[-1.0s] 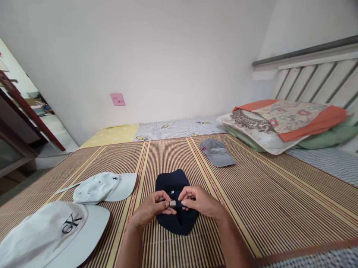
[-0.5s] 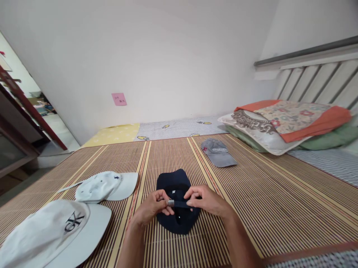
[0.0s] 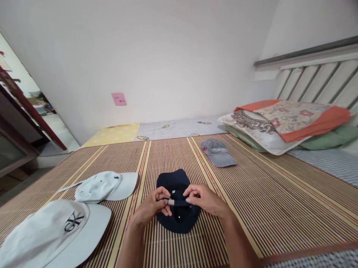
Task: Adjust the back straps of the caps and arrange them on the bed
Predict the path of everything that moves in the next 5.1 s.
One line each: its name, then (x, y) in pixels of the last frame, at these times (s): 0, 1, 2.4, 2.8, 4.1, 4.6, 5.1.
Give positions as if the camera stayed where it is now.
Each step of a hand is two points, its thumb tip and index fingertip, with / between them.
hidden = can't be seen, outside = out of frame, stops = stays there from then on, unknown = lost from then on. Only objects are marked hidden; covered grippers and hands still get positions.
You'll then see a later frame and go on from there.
left hand: (172, 200)/(169, 198) (173, 202)/(170, 197) (158, 190)/(156, 191) (149, 186)/(153, 182) unknown
right hand: (187, 200)/(184, 198) (187, 199)/(185, 197) (193, 185)/(191, 183) stops

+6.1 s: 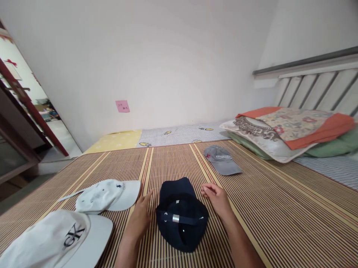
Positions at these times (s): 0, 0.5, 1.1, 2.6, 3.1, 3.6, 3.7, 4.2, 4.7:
navy blue cap: (181, 214) (182, 216) (181, 215) (190, 215) (193, 217) (192, 218) (189, 218) (186, 218) (189, 219)
left hand: (144, 213)/(153, 189) (151, 216)/(164, 208) (160, 203)/(165, 200) (164, 193)/(181, 193) (163, 191)/(184, 187) (173, 187)/(192, 178) (179, 186)/(197, 177) (163, 190)/(170, 182) (168, 191)/(177, 185)
right hand: (204, 186)/(201, 187) (197, 200)/(190, 196) (196, 199)/(192, 198) unknown

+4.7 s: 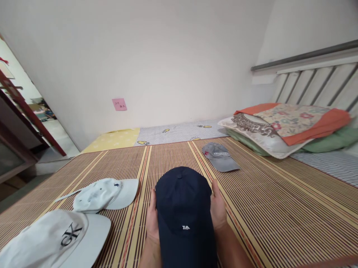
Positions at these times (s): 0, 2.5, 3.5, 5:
navy blue cap: (185, 216) (184, 216) (207, 206) (181, 172)
left hand: (165, 189)/(174, 182) (188, 185)/(190, 177) (190, 217)/(195, 206) (166, 193)/(168, 188)
right hand: (210, 180)/(193, 177) (201, 189)/(194, 185) (229, 176)/(202, 176) (197, 183)/(199, 186)

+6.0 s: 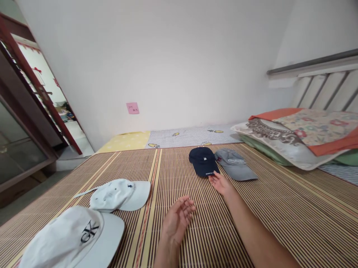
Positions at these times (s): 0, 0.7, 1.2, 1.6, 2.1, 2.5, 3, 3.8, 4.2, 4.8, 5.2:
white cap with small polo logo: (119, 195) (119, 195) (119, 195) (119, 195) (119, 195) (119, 195) (119, 195) (119, 195) (131, 188) (186, 187) (196, 197)
left hand: (184, 198)/(188, 197) (183, 199)/(187, 198) (183, 199)/(186, 197) (182, 199)/(186, 197) (183, 199)/(187, 197) (181, 203)/(181, 201) (144, 243)/(143, 232) (141, 204)/(141, 200) (150, 196)/(144, 192) (191, 219)/(187, 193) (183, 204)/(182, 189)
right hand: (213, 169)/(211, 170) (215, 176)/(215, 176) (217, 178)/(215, 177) (217, 177)/(218, 180) (213, 174)/(216, 181) (213, 186)/(216, 193) (210, 206)/(210, 214) (198, 201)/(199, 210) (197, 200)/(199, 209) (222, 187)/(205, 187) (216, 204)/(207, 192)

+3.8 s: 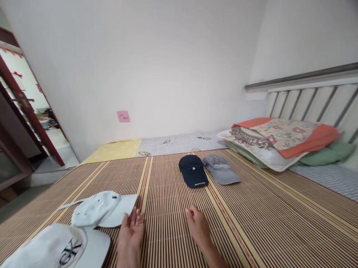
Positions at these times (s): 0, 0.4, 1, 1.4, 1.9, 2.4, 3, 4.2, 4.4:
white cap with small polo logo: (103, 209) (119, 200) (174, 195) (183, 203) (182, 202) (183, 234) (182, 232) (179, 226) (179, 227)
left hand: (130, 216)/(130, 212) (139, 207)/(133, 202) (178, 226)/(176, 200) (171, 212)/(170, 196) (167, 213)/(165, 203) (158, 215)/(157, 210) (157, 221)/(158, 210) outside outside
right hand: (187, 208)/(189, 217) (186, 207)/(188, 216) (207, 192)/(192, 193) (201, 208)/(194, 198) (196, 200)/(193, 193) (192, 203)/(192, 208) (195, 217)/(194, 215) (197, 205)/(197, 207) (195, 205)/(196, 208)

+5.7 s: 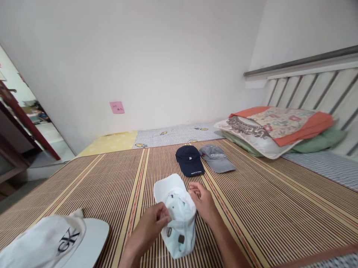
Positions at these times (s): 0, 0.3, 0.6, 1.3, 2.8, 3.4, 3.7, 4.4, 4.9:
left hand: (171, 217)/(168, 220) (169, 202)/(168, 208) (177, 223)/(179, 219) (162, 215)/(163, 218) (169, 212)/(169, 218) (169, 212)/(168, 218) (168, 212)/(168, 219) (172, 212)/(169, 220) (172, 215)/(172, 220)
right hand: (190, 191)/(188, 185) (171, 218)/(173, 217) (189, 201)/(190, 199) (182, 209)/(182, 208) (175, 211)/(180, 219) (174, 214)/(181, 220) (175, 214)/(181, 221) (180, 221)/(183, 227) (179, 219)/(182, 224)

